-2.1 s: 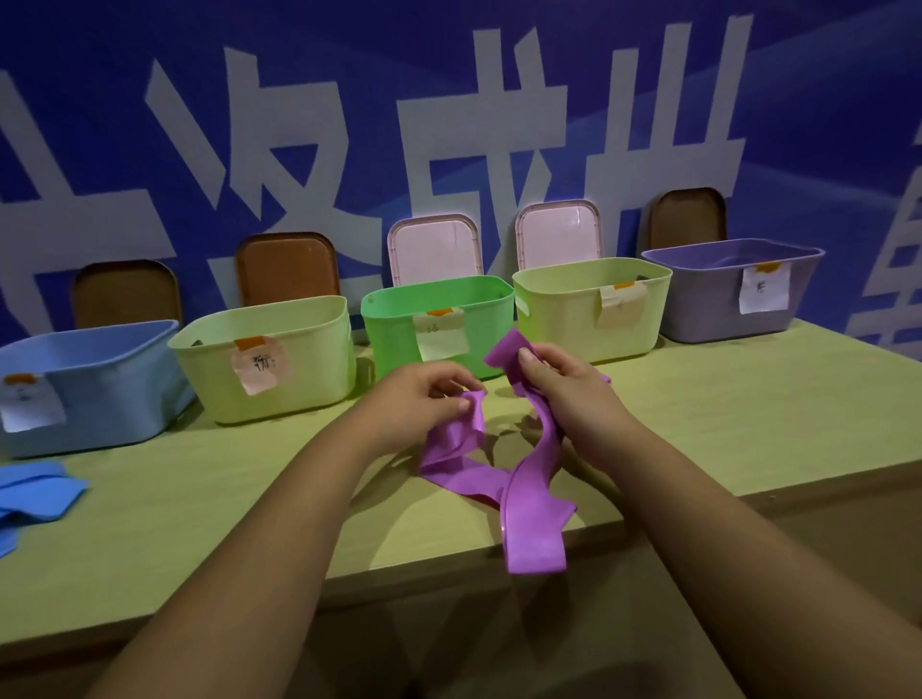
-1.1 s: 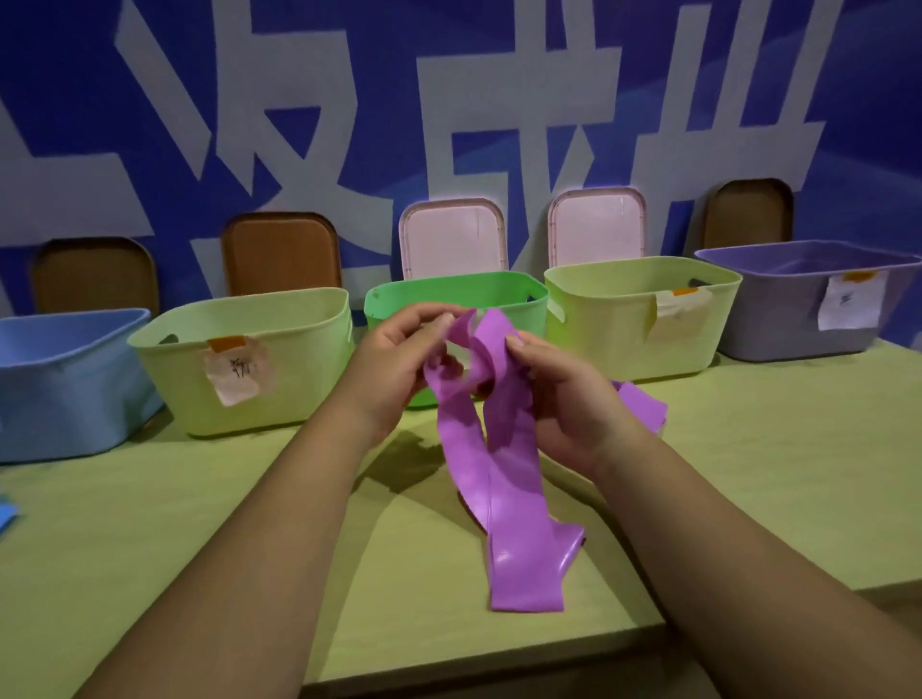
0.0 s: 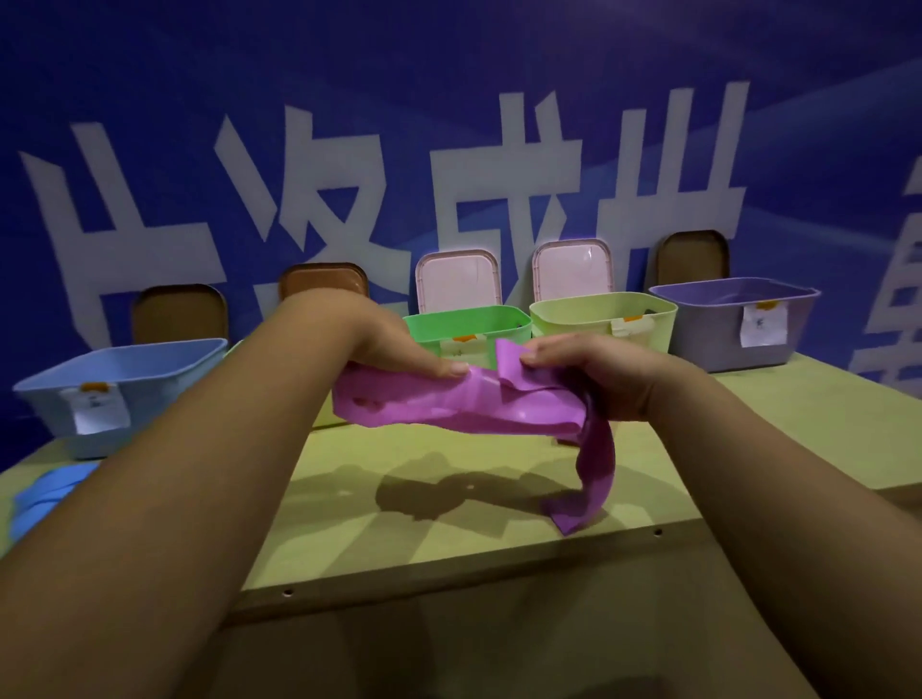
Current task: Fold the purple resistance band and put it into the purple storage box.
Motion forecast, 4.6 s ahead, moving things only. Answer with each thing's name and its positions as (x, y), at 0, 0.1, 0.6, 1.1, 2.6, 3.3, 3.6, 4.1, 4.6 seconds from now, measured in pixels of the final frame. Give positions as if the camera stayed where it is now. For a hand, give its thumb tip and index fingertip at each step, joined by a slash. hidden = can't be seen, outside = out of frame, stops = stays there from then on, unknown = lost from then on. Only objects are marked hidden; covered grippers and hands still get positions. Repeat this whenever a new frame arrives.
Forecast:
purple resistance band bunch: (511, 406) (521, 405) (524, 419) (504, 412) (505, 386) (505, 386) (508, 388) (514, 392) (521, 391)
left hand: (473, 372)/(412, 382) (480, 361)/(424, 384) (462, 317)/(474, 356) (458, 310)/(456, 312) (499, 229)/(497, 238) (499, 252)/(499, 255) (505, 257)/(508, 257) (514, 251)/(525, 260) (523, 300)/(533, 250)
right hand: (522, 368)/(516, 379) (528, 359)/(519, 370) (515, 332)/(498, 339) (502, 316)/(475, 313) (511, 285)/(504, 272) (504, 293)/(506, 291) (508, 292)/(508, 292) (516, 295)/(515, 294) (527, 290)/(518, 292)

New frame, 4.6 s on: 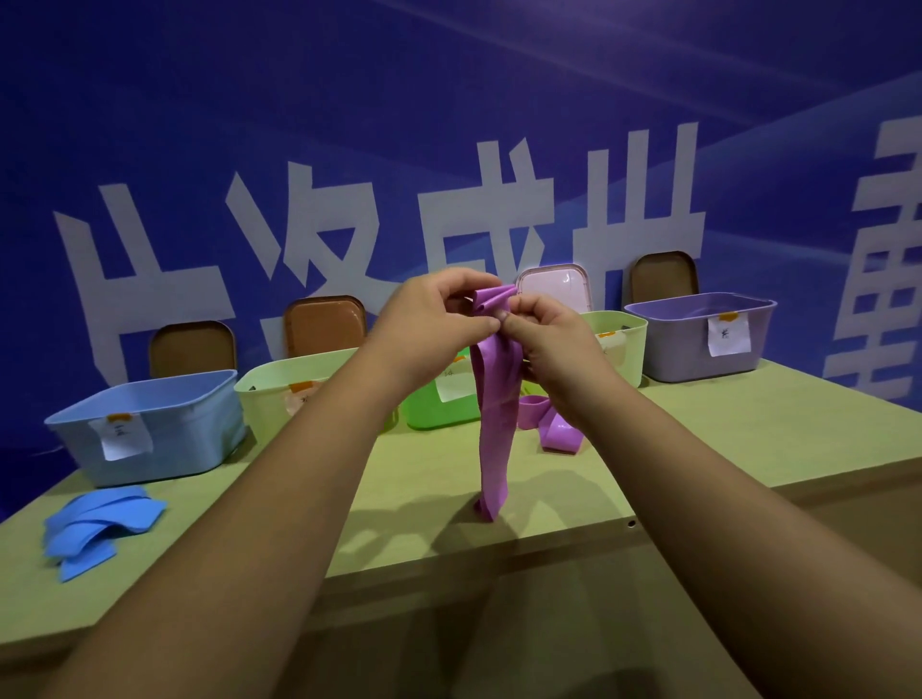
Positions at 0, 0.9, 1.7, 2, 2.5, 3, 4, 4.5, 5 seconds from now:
purple resistance band bunch: (497, 399) (496, 378) (476, 359) (472, 387) (475, 407) (470, 451) (484, 496) stops
purple resistance band: (560, 434) (560, 434) (560, 434) (560, 434) (560, 434) (560, 434) (527, 393) (536, 382) (527, 408)
left hand: (493, 322)/(499, 281) (469, 258)/(480, 238) (450, 256)/(453, 236) (446, 259)/(446, 240) (442, 280)/(443, 268) (452, 370)/(454, 359) (488, 400)/(492, 385) (507, 342)/(509, 331) (508, 327)/(496, 310)
right hand: (498, 314)/(492, 316) (494, 298)/(482, 306) (465, 361)/(457, 353) (467, 370)/(448, 370) (456, 390)/(444, 402) (493, 403)/(490, 408) (575, 379)/(567, 364) (562, 354)/(546, 345) (522, 340)/(510, 347)

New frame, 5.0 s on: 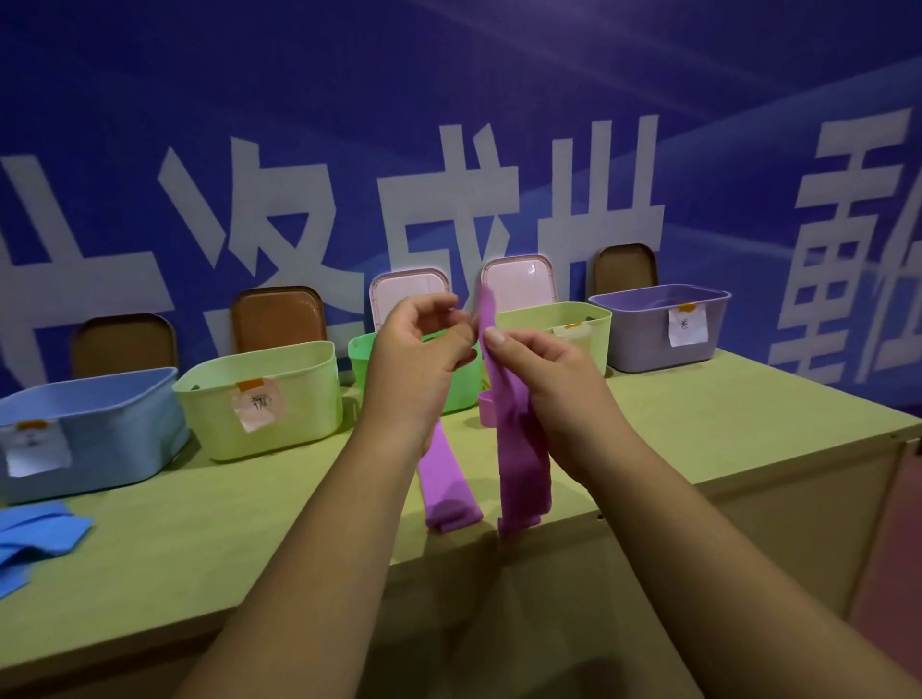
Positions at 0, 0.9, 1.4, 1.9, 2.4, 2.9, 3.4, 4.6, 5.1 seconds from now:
purple resistance band: (517, 425) (511, 509) (519, 528) (523, 550) (503, 555) (470, 564) (473, 569) (483, 577) (498, 556)
left hand: (475, 319)/(463, 301) (468, 415)/(471, 409) (459, 434)/(471, 430) (460, 444)/(465, 441) (461, 451)/(474, 453) (463, 465)/(478, 472) (449, 483)/(457, 500) (475, 489)/(482, 486) (462, 508)/(472, 494)
right hand: (491, 333)/(478, 340) (496, 435)/(477, 441) (499, 444)/(472, 455) (491, 450)/(466, 461) (489, 456)/(477, 522) (482, 480)/(474, 458) (499, 497)/(482, 491) (491, 486)/(491, 498) (518, 503)/(510, 512)

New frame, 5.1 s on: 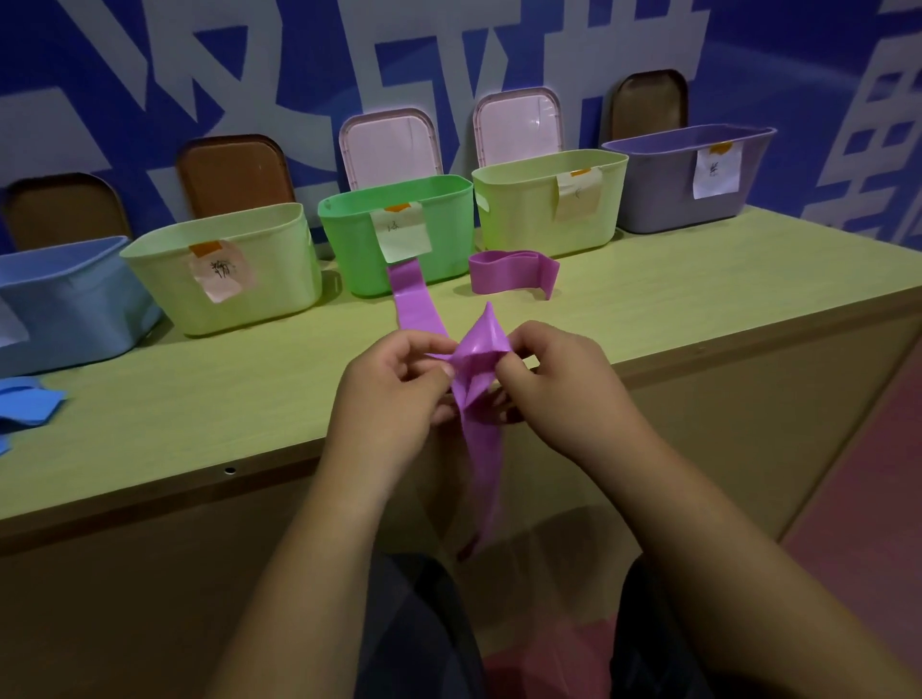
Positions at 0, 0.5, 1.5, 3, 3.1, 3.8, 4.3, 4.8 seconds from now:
purple resistance band: (481, 411) (460, 412) (472, 399) (491, 466) (474, 464) (431, 430) (405, 381) (425, 395)
left hand: (444, 366)/(454, 350) (430, 355)/(451, 340) (415, 347)/(440, 346) (408, 390)/(436, 387) (419, 385)/(432, 385) (407, 337)/(423, 331) (366, 233)/(396, 230) (374, 236)/(395, 232)
right hand: (505, 359)/(496, 369) (514, 353)/(521, 373) (495, 362)/(539, 374) (467, 404)/(460, 391) (465, 404)/(461, 389) (455, 397)/(465, 385) (381, 339)/(359, 333) (397, 318)/(379, 349)

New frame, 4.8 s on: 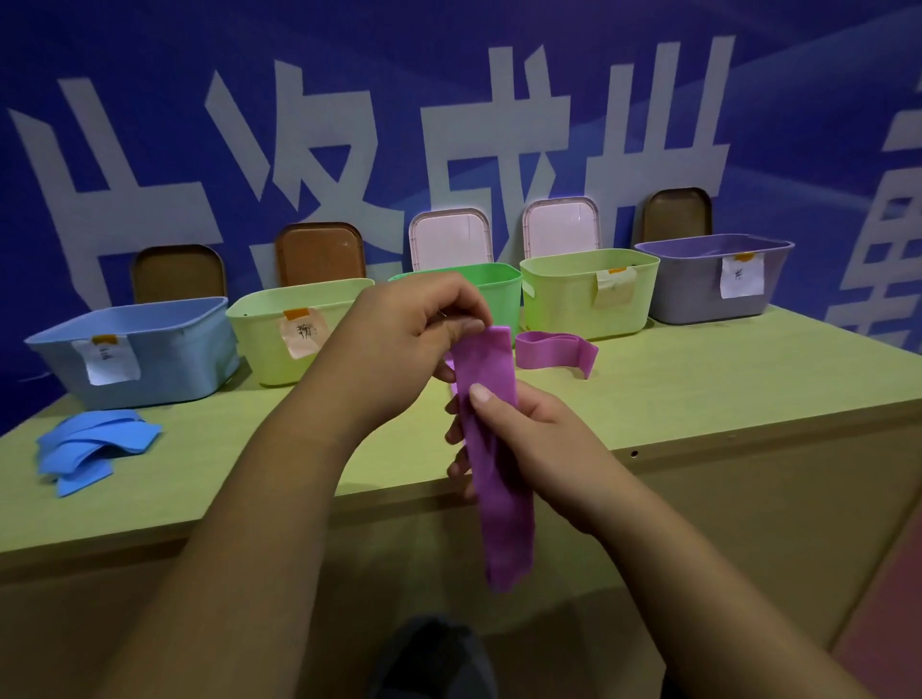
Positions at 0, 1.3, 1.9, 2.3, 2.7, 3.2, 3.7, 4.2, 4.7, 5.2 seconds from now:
purple resistance band bunch: hidden (462, 404) (461, 405) (461, 405) (461, 394) (470, 348) (510, 311) (503, 287) (494, 284) (469, 268)
purple resistance band: (496, 454) (484, 392) (485, 395) (486, 394) (486, 390) (493, 358) (516, 321) (507, 299) (497, 297) (471, 278)
left hand: (466, 325)/(484, 323) (448, 347)/(449, 341) (448, 348)/(449, 340) (447, 350)/(453, 345) (454, 337)/(458, 333) (469, 244)/(473, 233) (473, 179)/(496, 171) (492, 155)/(494, 138) (468, 103)/(479, 86) (439, 115)/(445, 106)
right hand: (477, 389)/(457, 413) (471, 336)/(459, 330) (476, 331)/(465, 326) (478, 327)/(468, 326) (490, 311)/(478, 310) (497, 249)/(490, 248) (515, 190)/(505, 192) (512, 158)/(507, 164) (501, 123)/(482, 161) (454, 251)/(452, 245)

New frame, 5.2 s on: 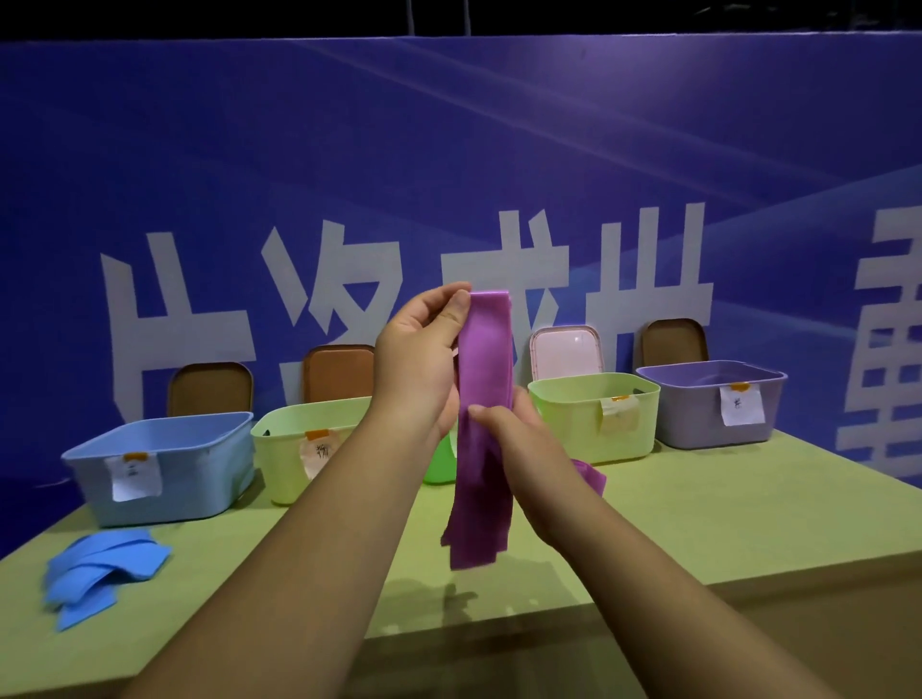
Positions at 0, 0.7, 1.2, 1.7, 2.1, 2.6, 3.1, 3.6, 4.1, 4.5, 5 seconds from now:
purple resistance band bunch: (483, 429) (486, 467) (493, 498) (489, 539) (495, 557) (495, 561) (497, 558) (497, 568) (498, 577) stops
purple resistance band: (484, 429) (486, 467) (493, 498) (489, 539) (495, 557) (495, 561) (497, 558) (497, 568) (498, 577) stops
purple resistance band: (588, 477) (588, 477) (588, 477) (588, 477) (588, 477) (588, 477) (588, 477) (531, 473) (525, 476) (527, 478) (539, 454)
left hand: (460, 298)/(465, 291) (443, 324)/(445, 321) (449, 356)/(453, 353) (462, 420)/(466, 416) (478, 453)/(470, 442) (486, 469)/(482, 451) (486, 470)/(483, 444) (487, 480)/(473, 448) (484, 496)/(468, 469) (485, 498)/(467, 477) (530, 465)/(534, 454)
right hand: (469, 406)/(467, 397) (475, 414)/(477, 438) (491, 450)/(486, 457) (488, 489)/(492, 496) (488, 479)/(489, 476) (492, 473)/(493, 483) (492, 474)/(492, 483) (551, 476)/(546, 452) (545, 474)/(544, 464) (541, 471)/(543, 450) (555, 429)/(540, 442)

